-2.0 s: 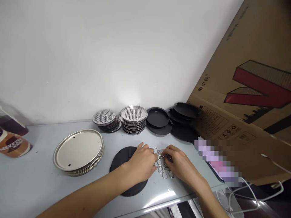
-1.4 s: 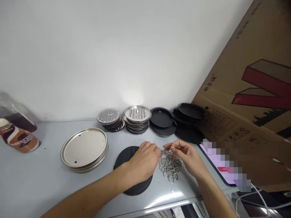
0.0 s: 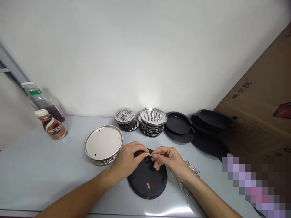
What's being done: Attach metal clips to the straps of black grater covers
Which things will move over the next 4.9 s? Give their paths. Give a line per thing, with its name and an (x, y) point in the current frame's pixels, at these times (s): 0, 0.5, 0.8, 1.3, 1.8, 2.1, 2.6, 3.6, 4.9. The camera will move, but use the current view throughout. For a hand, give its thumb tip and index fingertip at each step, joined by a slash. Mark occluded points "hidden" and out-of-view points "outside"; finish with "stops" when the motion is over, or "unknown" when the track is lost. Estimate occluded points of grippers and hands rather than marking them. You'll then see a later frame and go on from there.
small metal clip: (150, 154) (153, 148) (152, 149) (151, 152) (150, 154) (150, 152) (150, 153) (151, 156) (150, 155)
left hand: (147, 152)/(149, 153) (149, 150)/(148, 149) (147, 148)/(148, 150) (148, 148)/(150, 150) (150, 149)/(151, 152) (151, 156)/(153, 149) (152, 158)/(154, 150) (152, 157)/(155, 151) (154, 161)/(153, 153)
right hand: (153, 153)/(152, 157) (159, 147)/(159, 149) (156, 149)/(157, 151) (154, 152)/(156, 154) (152, 155)/(155, 158) (153, 154)/(156, 157) (154, 155)/(156, 158) (153, 157)/(156, 159) (155, 157)/(152, 158)

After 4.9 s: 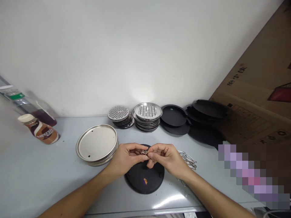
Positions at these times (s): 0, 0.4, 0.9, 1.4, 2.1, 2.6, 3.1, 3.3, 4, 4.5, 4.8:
small metal clip: (144, 152) (144, 153) (144, 153) (144, 152) (145, 154) (146, 155) (145, 149) (147, 151) (145, 141) (143, 143) (143, 144)
left hand: (149, 157)/(148, 149) (148, 157)/(148, 149) (147, 157)/(148, 149) (146, 157)/(148, 149) (146, 157)/(149, 151) (146, 157)/(149, 152) (143, 148)/(145, 146) (144, 151)/(147, 149) (140, 143)/(143, 141) (139, 144)/(143, 143) (139, 145)/(142, 144)
right hand: (149, 154)/(147, 155) (150, 153)/(148, 156) (148, 156)/(146, 153) (150, 156)/(142, 155) (148, 154)/(152, 165) (149, 154)/(154, 166) (146, 153)/(147, 155) (146, 155)/(147, 143) (148, 144)/(144, 140) (149, 145)/(143, 144) (149, 145)/(144, 146)

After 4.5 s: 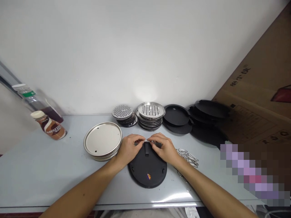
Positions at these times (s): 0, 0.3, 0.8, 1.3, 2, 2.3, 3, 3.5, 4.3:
round black grater cover with metal insert: (148, 165) (148, 165) (148, 165) (148, 165) (148, 165) (148, 165) (148, 165) (153, 169) (165, 162)
small metal clip: (147, 140) (147, 142) (147, 142) (146, 142) (147, 143) (148, 142) (152, 141) (154, 140) (170, 134)
left hand: (142, 141)/(146, 140) (142, 142)/(146, 142) (142, 143)/(146, 142) (142, 143)/(146, 142) (142, 144)/(149, 144) (143, 144)/(151, 144) (144, 144)/(152, 143) (153, 159)/(155, 143) (157, 178)/(163, 148)
right hand: (152, 142)/(147, 141) (152, 143)/(147, 143) (151, 143)/(146, 143) (152, 143)/(144, 143) (151, 145)/(144, 145) (152, 145)/(146, 146) (154, 144)/(148, 145) (158, 135)/(156, 134) (177, 126)/(174, 125)

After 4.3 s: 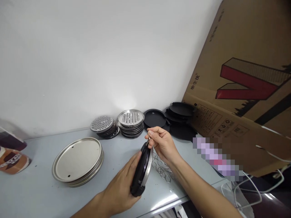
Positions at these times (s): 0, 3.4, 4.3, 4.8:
round black grater cover with metal insert: (142, 170) (67, 144) stops
small metal clip: (149, 139) (87, 133) stops
left hand: (140, 189)/(141, 155) (68, 178)/(59, 179) unknown
right hand: (149, 131)/(148, 131) (143, 196)/(138, 169) (142, 197)/(138, 169) (154, 171)/(146, 159)

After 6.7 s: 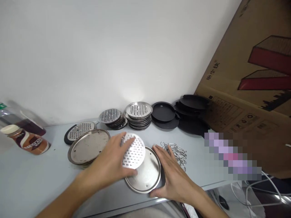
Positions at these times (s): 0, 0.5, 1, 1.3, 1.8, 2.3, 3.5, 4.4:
small perforated metal disc: (132, 151) (141, 169) (144, 169) (143, 169) (143, 169) (142, 167) (140, 168) (139, 169)
rimmed perforated metal lid: (139, 110) (139, 110) (139, 110) (139, 110) (139, 110) (139, 110) (137, 110) (146, 126)
left hand: (133, 171)/(133, 137) (144, 193)/(145, 156) (144, 189)/(148, 158) (143, 187)/(146, 156) (143, 187)/(144, 153) (133, 185)/(137, 149) (134, 166)/(135, 148) (118, 143)/(122, 137)

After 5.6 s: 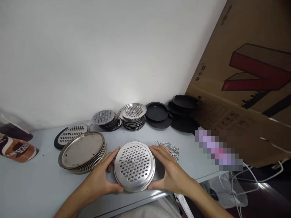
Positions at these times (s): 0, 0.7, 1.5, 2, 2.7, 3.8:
left hand: (119, 187)/(119, 148) (118, 185)/(123, 150) (119, 184)/(122, 152) (122, 179)/(128, 157) (125, 191)/(129, 161) (121, 185)/(127, 156)
right hand: (149, 192)/(147, 148) (150, 188)/(148, 150) (150, 191)/(147, 151) (150, 191)/(145, 158) (149, 188)/(143, 161) (159, 125)/(159, 119)

